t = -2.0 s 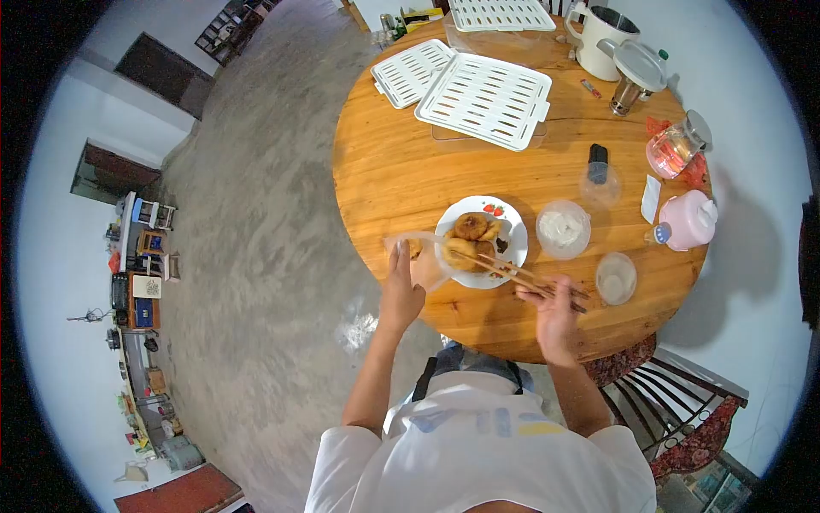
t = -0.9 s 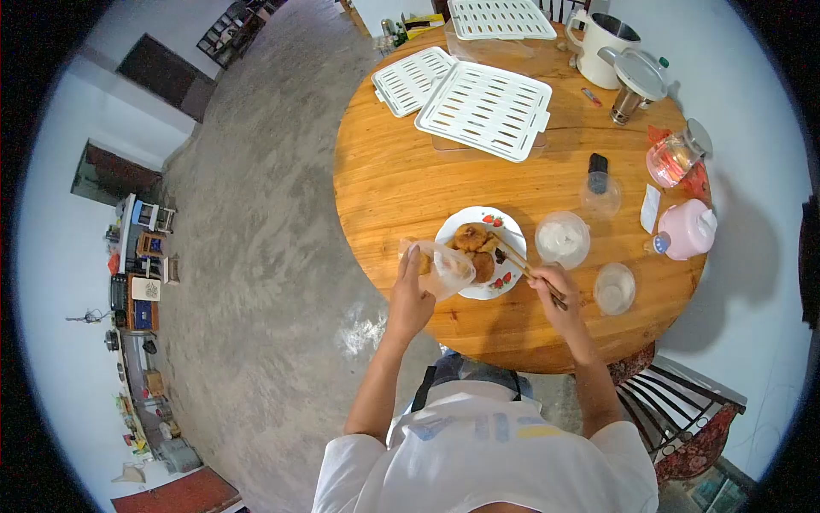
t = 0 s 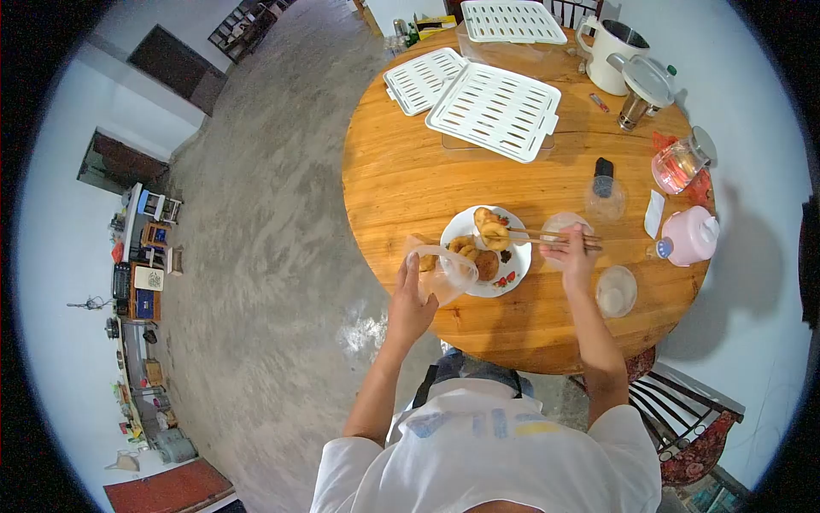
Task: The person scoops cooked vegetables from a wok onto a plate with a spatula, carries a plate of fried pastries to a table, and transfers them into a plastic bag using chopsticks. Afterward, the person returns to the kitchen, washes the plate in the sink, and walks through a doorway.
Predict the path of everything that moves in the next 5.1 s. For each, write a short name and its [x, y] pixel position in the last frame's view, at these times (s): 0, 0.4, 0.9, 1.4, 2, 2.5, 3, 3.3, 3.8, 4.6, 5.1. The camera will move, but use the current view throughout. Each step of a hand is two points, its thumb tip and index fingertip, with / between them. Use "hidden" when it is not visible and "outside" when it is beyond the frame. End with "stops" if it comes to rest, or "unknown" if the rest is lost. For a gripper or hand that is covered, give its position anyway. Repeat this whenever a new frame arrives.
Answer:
pair of wooden chopsticks: [546, 239] [524, 264] [464, 261] [548, 276] [540, 271] [544, 265] [531, 247] [534, 252] [526, 227] [516, 217] [539, 244]
clear plastic bag: [442, 272] [428, 266] [424, 270] [429, 270] [438, 285] [438, 297] [429, 288] [429, 283] [437, 288] [437, 292] [430, 294]
golden fried pastry: [492, 228] [447, 272] [419, 273] [420, 271] hidden hidden hidden hidden hidden hidden hidden
left hand: [426, 296]/[414, 253] [420, 292]/[414, 243] [413, 292]/[405, 242] [405, 285]/[405, 239] [403, 288]/[427, 269] [412, 326]/[434, 321] [407, 321]/[420, 289] [403, 296]/[407, 256] [413, 305]/[415, 265] [421, 312]/[421, 270] [409, 318]/[410, 278]
right hand: [578, 225]/[564, 234] [559, 239]/[544, 251] [473, 242]/[468, 252] [568, 270]/[553, 273] [566, 263]/[553, 266] [566, 251]/[554, 257] [547, 216]/[538, 230] [556, 221]/[548, 238] [543, 197]/[537, 212] [518, 181]/[520, 200] [569, 212]/[557, 229]

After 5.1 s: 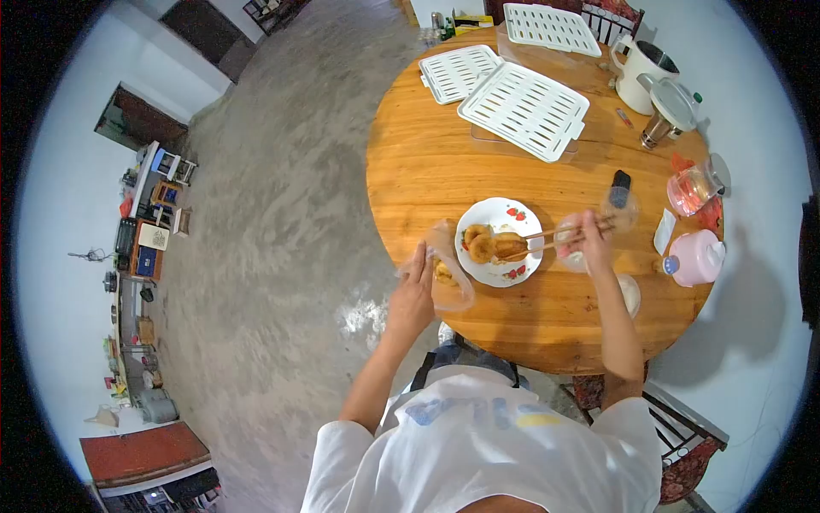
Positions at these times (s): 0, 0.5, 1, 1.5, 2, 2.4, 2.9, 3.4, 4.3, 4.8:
pair of wooden chopsticks: [555, 237] [518, 291] [474, 281] [531, 252] [514, 201] [523, 211] [511, 218] [539, 224] [529, 248] [526, 257]
round browned fried pastry: [509, 246] [456, 274] [449, 274] hidden hidden hidden hidden hidden hidden hidden
right hand: [587, 211]/[573, 226] [559, 279]/[541, 285] [468, 266]/[462, 275] [554, 244]/[543, 249] [519, 172]/[518, 186] [538, 182]/[536, 198] [519, 180]/[518, 195] [557, 192]/[552, 208] [554, 243]/[542, 247] [542, 247]/[530, 252]

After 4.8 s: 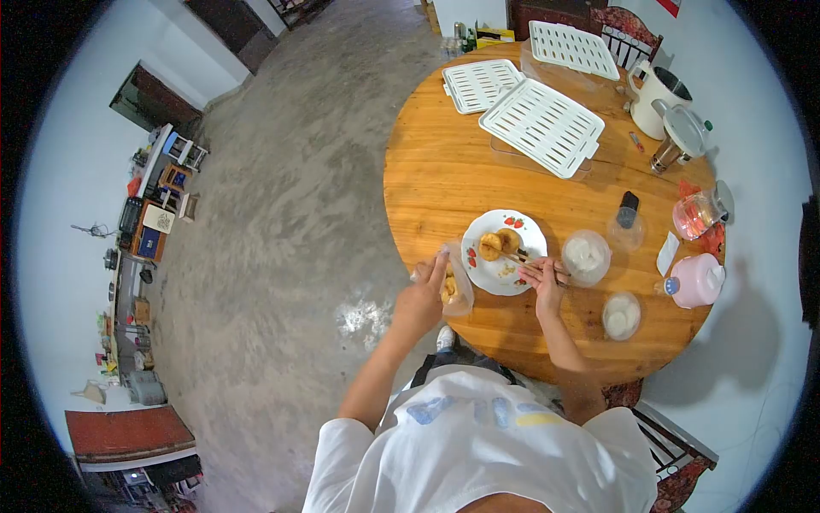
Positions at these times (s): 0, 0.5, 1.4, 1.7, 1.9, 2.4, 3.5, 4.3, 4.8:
pair of wooden chopsticks: [536, 267] [549, 302] [488, 293] [547, 278] [540, 268] [548, 255] [569, 260] [548, 270] [559, 275]
golden fried pastry: [489, 246] [481, 272] [442, 277] hidden hidden hidden hidden hidden hidden
golden fried pastry: [507, 241] [507, 241] [507, 241] [507, 241] [507, 241] [524, 224] [527, 227] [528, 227] [516, 246]
right hand: [552, 259]/[540, 263] [587, 299]/[567, 299] [493, 282]/[484, 287] [565, 280]/[551, 276] [554, 269]/[542, 268] [572, 255]/[558, 254] [590, 256]/[578, 258] [564, 269]/[554, 273] [580, 266]/[570, 270]

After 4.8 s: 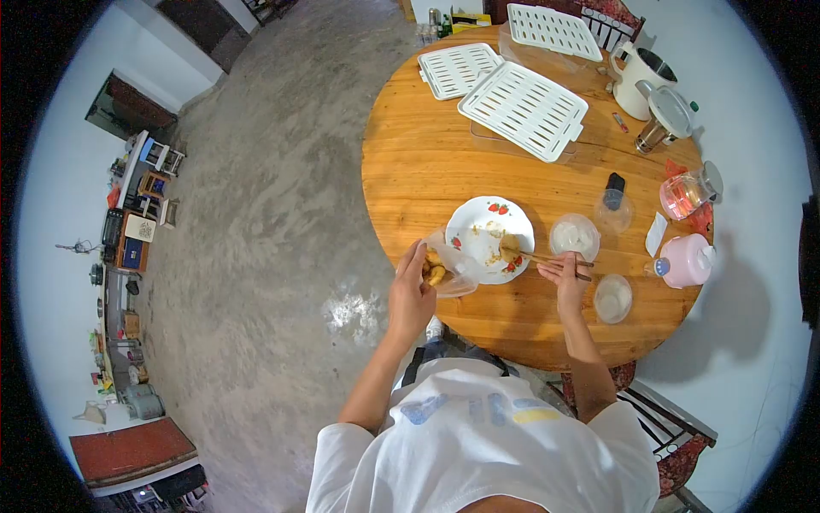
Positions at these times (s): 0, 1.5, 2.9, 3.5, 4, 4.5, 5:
pair of wooden chopsticks: [548, 262] [482, 296] [509, 243] stops
clear plastic bag: [447, 267] [436, 272] [411, 272] [516, 342] [594, 335] [602, 343] [569, 325]
golden fried pastry: [509, 246] [428, 271] hidden hidden hidden hidden hidden
left hand: [421, 286]/[422, 243] [414, 294]/[417, 249] [404, 262]/[410, 255] [467, 322]/[476, 293] [564, 353]/[575, 332] [557, 341]/[569, 314] [555, 336]/[557, 316]
right hand: [570, 252]/[559, 257] [481, 295]/[478, 293] [412, 285]/[409, 246] [523, 336]/[519, 329] [609, 334]/[598, 329] [610, 343]/[602, 337] [585, 321]/[579, 317]

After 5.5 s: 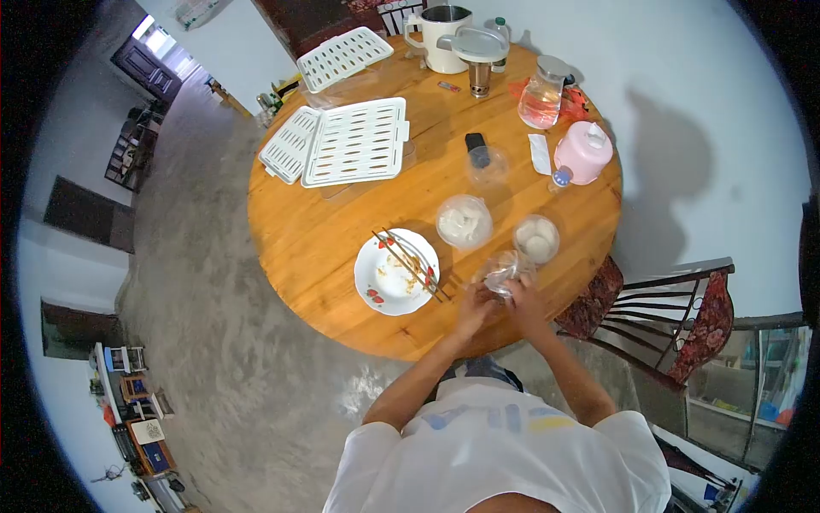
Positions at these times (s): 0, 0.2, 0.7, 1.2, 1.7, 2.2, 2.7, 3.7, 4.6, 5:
white plate with red floral pattern: [397, 271] [397, 271] [397, 271] [397, 271] [397, 290] [574, 420] [645, 473] [664, 509] [699, 456] [719, 402]
pair of wooden chopsticks: [411, 264] [411, 264] [411, 264] [410, 264] [409, 286] [578, 431] [653, 490] hidden [726, 470] [742, 394]
clear plastic bag: [502, 276] [501, 276] [488, 270] [485, 274] [500, 297] [500, 297] [500, 297] [500, 297] hidden hidden
metal-framed glass door: [746, 385] [746, 385] [746, 385] [746, 385] [746, 385] [746, 385] [746, 385] [750, 392] [531, 322] [531, 322]
left hand: [495, 303]/[491, 287] [482, 314]/[481, 304] [405, 329]/[406, 324] [380, 299]/[377, 283] [375, 323]/[372, 303] [546, 444]/[548, 423] [639, 479]/[645, 464] [663, 510]/[667, 500] [696, 472]/[698, 457] [720, 413]/[717, 400]
right hand: [509, 296]/[508, 278] [502, 304]/[501, 285] [495, 298]/[488, 280] [497, 298]/[496, 276] [506, 347]/[513, 328] [585, 482]/[591, 477] [638, 505]/[641, 501] [725, 480]/[732, 473] [733, 470]/[733, 467] [757, 396]/[753, 396]

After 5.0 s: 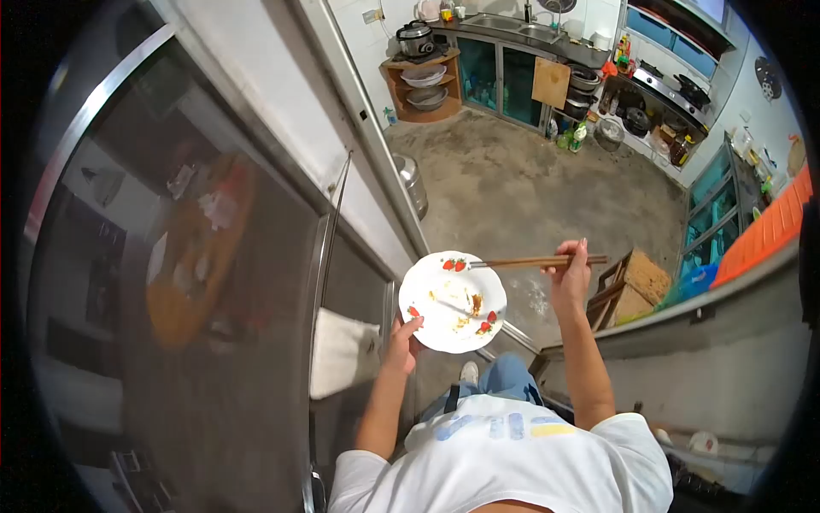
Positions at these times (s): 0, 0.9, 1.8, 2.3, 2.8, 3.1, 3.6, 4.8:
white plate with red floral pattern: [452, 301] [494, 126] [552, 86] [656, 97] [702, 120] [721, 129] [746, 149] [711, 110]
pair of wooden chopsticks: [538, 262] [573, 135] [638, 139] [711, 174] [765, 209] [771, 219] [783, 254] [741, 157]
white dish of green vegetables: hidden [765, 221] [765, 221] [765, 221] [765, 221] [768, 217] [778, 244] [788, 197]
left hand: [420, 319]/[416, 300] [480, 125]/[475, 125] [540, 81]/[539, 84] [642, 85]/[644, 87] [694, 108]/[692, 111] [715, 118]/[713, 120] [741, 137]/[739, 140] [713, 107]/[704, 105]
right hand: [583, 241]/[564, 249] [593, 138]/[583, 139] [654, 146]/[644, 143] [710, 171]/[712, 172] [752, 195]/[755, 192] [756, 209]/[759, 203] [767, 239]/[771, 240] [748, 160]/[749, 163]

